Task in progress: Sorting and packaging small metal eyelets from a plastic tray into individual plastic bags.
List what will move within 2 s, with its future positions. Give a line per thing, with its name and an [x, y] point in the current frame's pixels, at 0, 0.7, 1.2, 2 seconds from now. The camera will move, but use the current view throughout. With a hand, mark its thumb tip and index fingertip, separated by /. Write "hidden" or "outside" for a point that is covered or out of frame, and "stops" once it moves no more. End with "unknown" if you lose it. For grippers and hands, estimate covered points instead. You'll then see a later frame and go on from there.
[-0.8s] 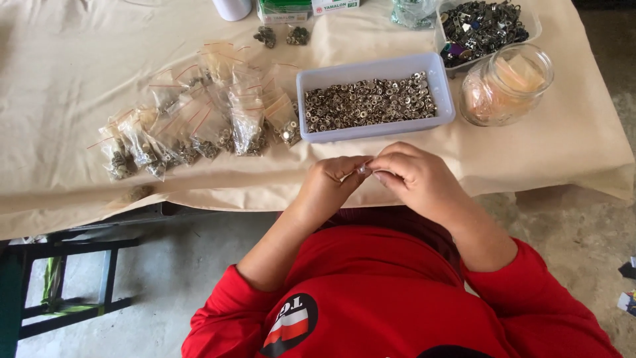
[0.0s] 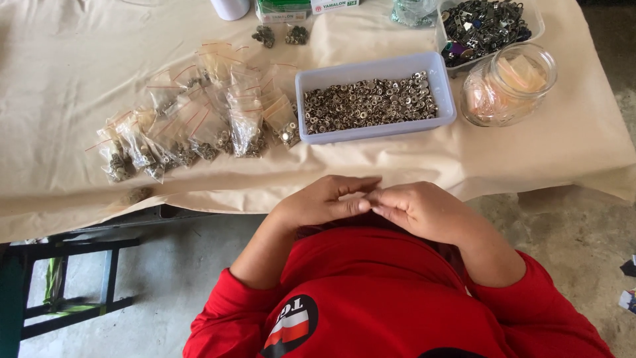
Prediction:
small clear plastic zip bag: [364, 198] [362, 204] [332, 151] [344, 90]
left hand: [368, 206]/[381, 184] [362, 225]/[380, 192] [338, 171]/[344, 133] [361, 93]/[346, 64]
right hand: [379, 210]/[371, 209] [322, 112]/[319, 118] [346, 108]/[360, 115] [383, 90]/[379, 85]

